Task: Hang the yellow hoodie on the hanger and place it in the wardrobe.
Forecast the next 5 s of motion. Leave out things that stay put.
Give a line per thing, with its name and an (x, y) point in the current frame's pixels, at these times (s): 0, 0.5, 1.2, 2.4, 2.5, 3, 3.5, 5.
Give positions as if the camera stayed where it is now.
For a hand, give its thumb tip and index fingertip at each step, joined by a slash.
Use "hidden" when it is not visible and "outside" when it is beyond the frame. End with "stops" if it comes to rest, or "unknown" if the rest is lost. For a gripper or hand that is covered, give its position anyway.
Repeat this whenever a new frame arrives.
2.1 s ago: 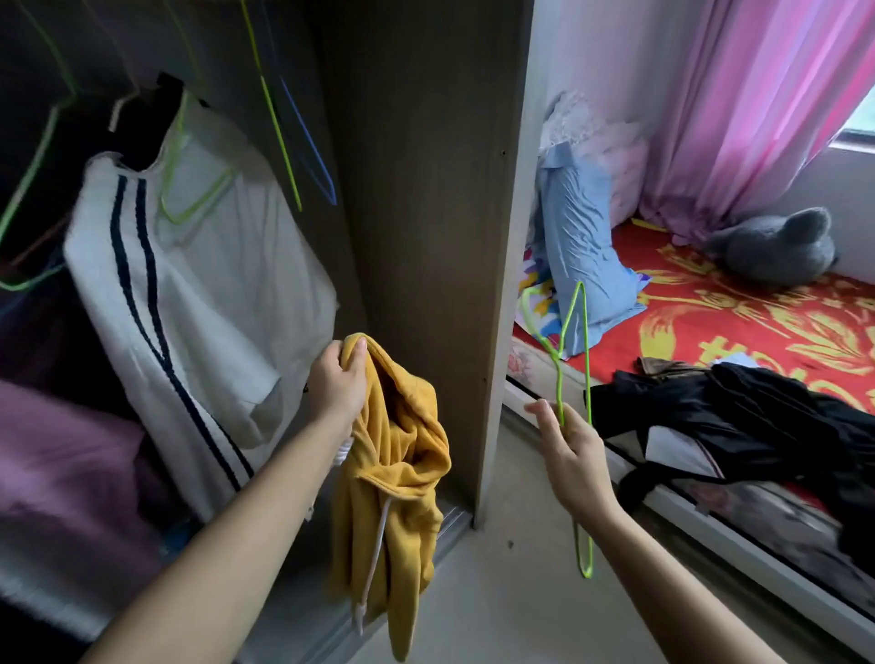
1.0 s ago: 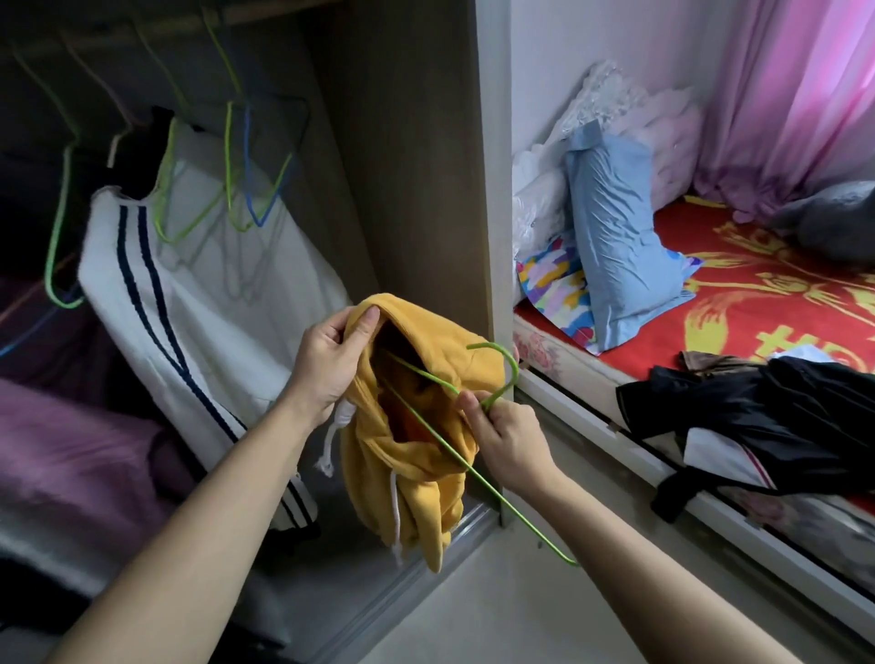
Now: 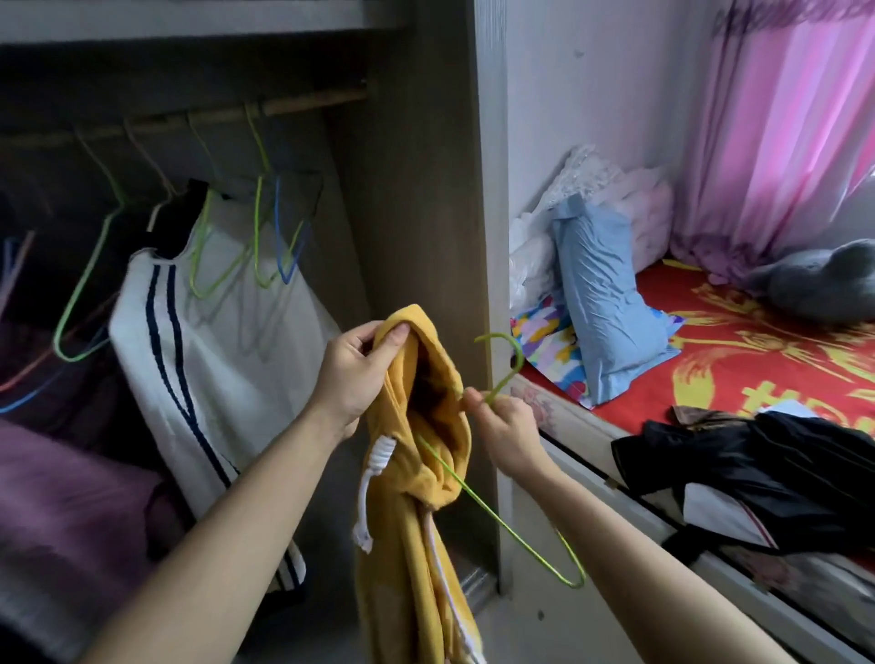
yellow hoodie: (414, 493) (397, 406) (426, 395) (402, 513) (405, 513) (410, 466) (411, 485) (362, 491)
green wire hanger: (489, 408) (496, 329) (516, 278) (483, 404) (482, 393) (493, 364) (471, 385) (437, 399)
left hand: (399, 323)/(407, 331) (406, 382)/(402, 361) (467, 426)/(426, 406) (393, 353)/(406, 347) (392, 354)/(411, 339) (398, 349)/(409, 348) (371, 327)/(388, 312) (387, 316)/(413, 307)
right hand: (468, 388)/(457, 418) (482, 306)/(461, 338) (500, 252)/(474, 280) (461, 396)/(458, 430) (462, 381)/(460, 414) (475, 344)/(456, 373) (452, 374)/(456, 411) (416, 401)/(416, 424)

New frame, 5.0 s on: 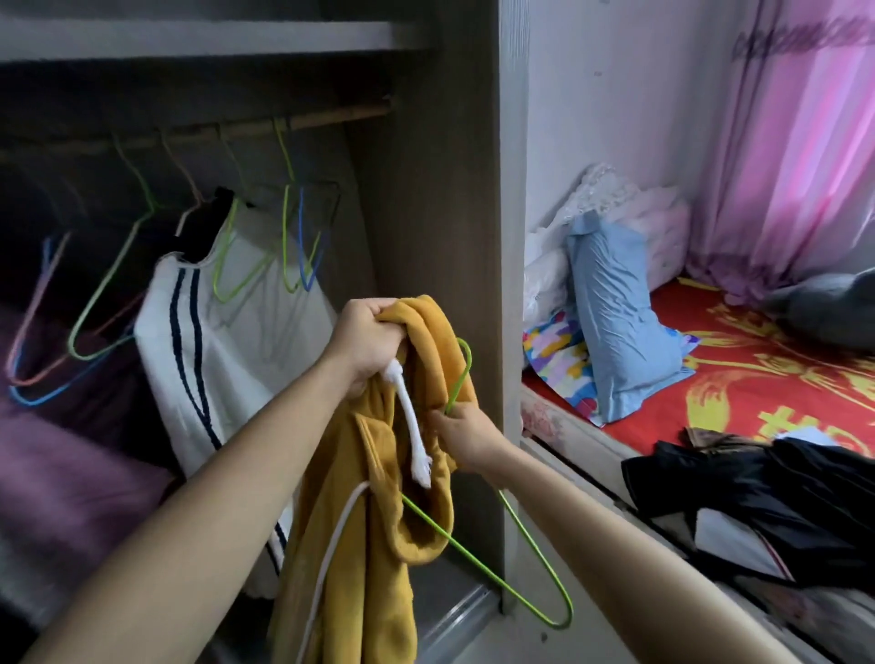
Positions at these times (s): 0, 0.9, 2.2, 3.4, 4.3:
yellow hoodie: (372, 500) (397, 412) (443, 447) (434, 466) (466, 505)
green wire hanger: (448, 411) (480, 312) (409, 304) (375, 329) (477, 387)
left hand: (403, 327)/(428, 319) (400, 337)/(402, 328) (376, 347)/(393, 343) (390, 336)/(370, 343) (439, 358)/(435, 372)
right hand: (427, 412)/(427, 435) (449, 308)/(452, 346) (542, 357)/(524, 363) (543, 447)/(535, 398) (493, 395)/(488, 385)

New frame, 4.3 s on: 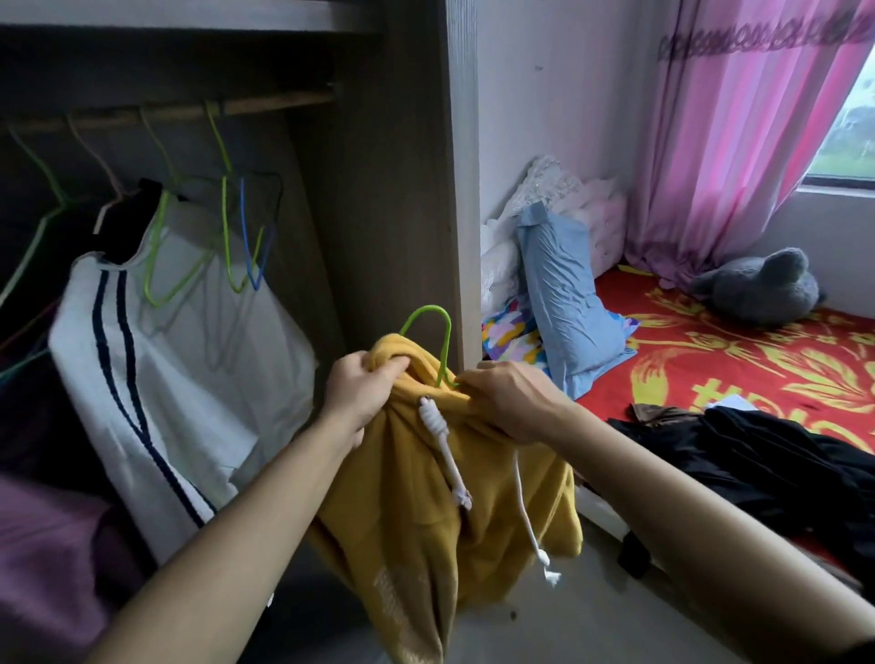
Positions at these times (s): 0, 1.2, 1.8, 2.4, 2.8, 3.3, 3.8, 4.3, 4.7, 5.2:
yellow hoodie: (437, 500) (395, 474) (413, 481) (398, 429) (443, 454) (447, 531) (449, 499) (395, 477) (363, 457) (376, 332)
green wire hanger: (442, 381) (353, 359) (365, 319) (509, 288) (480, 314) (451, 391) (448, 398) (383, 363) (317, 292) (329, 176)
left hand: (402, 354)/(398, 368) (330, 369)/(329, 353) (286, 373)/(298, 380) (248, 288)/(256, 295) (286, 332)/(307, 332) unknown
right hand: (458, 387)/(452, 378) (384, 362)/(396, 376) (384, 299)/(399, 348) (495, 286)/(513, 331) (463, 317)/(485, 359) (435, 398)/(473, 425) (434, 401)/(455, 429) (382, 364)/(398, 389) (337, 296)/(343, 318) (343, 182)/(351, 194)

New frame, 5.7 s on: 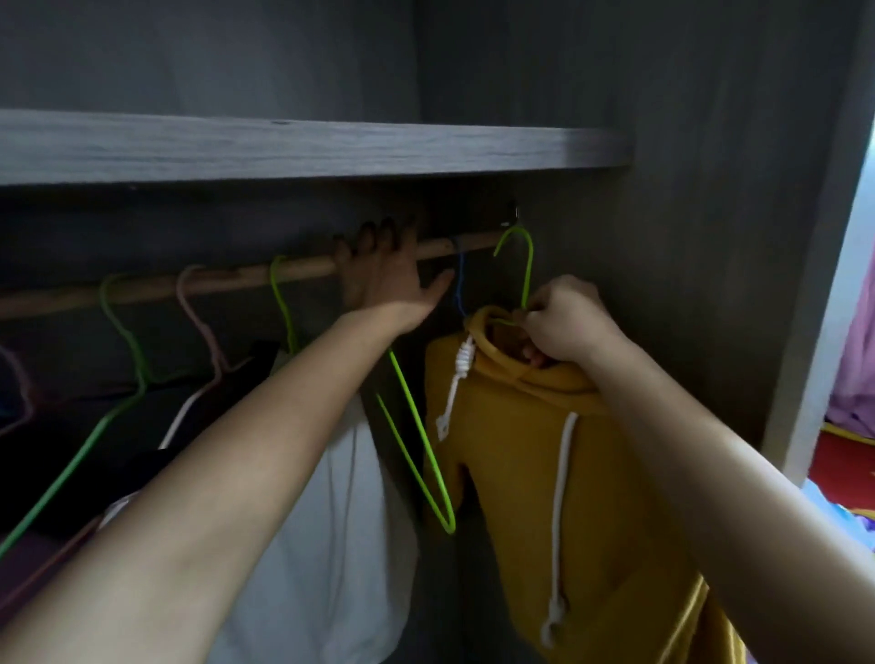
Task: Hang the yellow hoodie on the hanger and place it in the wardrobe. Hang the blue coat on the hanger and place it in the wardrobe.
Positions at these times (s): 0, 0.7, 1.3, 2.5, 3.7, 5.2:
yellow hoodie: (574, 507) (478, 510) (461, 540) stops
green wire hanger: (524, 308) (425, 299) (423, 344) stops
green wire hanger: (407, 411) (284, 458) (272, 509) hidden hidden hidden
blue wire hanger: (461, 294) (461, 294) (460, 353) hidden hidden hidden
left hand: (444, 276)/(408, 226) (340, 283)/(333, 257) (355, 336)/(350, 285) unknown
right hand: (518, 310)/(520, 325) (424, 313)/(430, 310) (487, 400)/(497, 386) unknown

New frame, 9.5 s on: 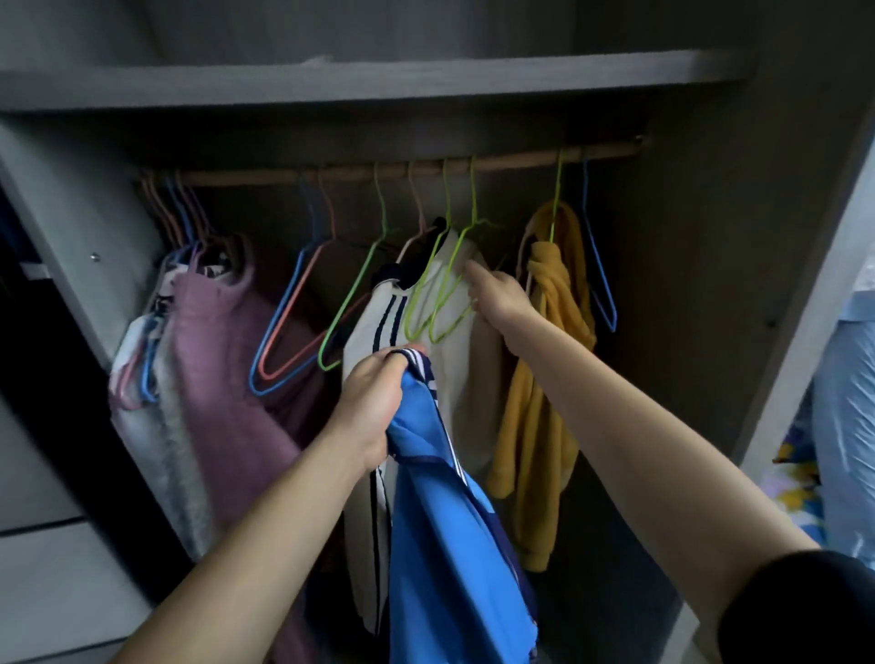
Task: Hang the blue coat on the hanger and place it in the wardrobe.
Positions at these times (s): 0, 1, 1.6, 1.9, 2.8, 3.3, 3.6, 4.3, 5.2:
blue coat with striped trim: (451, 534) (359, 571) (461, 562) (467, 579) (444, 605) (459, 621) (483, 623) (505, 553) (526, 535)
green wire hanger: (461, 271) (481, 252) (520, 220) (497, 326) (563, 397) (622, 508) (599, 543) (554, 514) (616, 413)
left hand: (405, 362)/(428, 362) (362, 379)/(385, 367) (431, 386)/(455, 375) (436, 400)/(453, 389) (429, 430)/(439, 423) (451, 451)/(454, 440) (470, 449)/(468, 460) (497, 388)/(479, 413) (508, 424)/(544, 376)
right hand: (465, 263)/(469, 283) (490, 257)/(482, 256) (550, 237)/(534, 239) (542, 391)/(550, 397) (585, 445)/(574, 452) (624, 488)/(609, 510) (593, 531)/(603, 572) (551, 494)/(565, 533) (616, 390)/(604, 423)

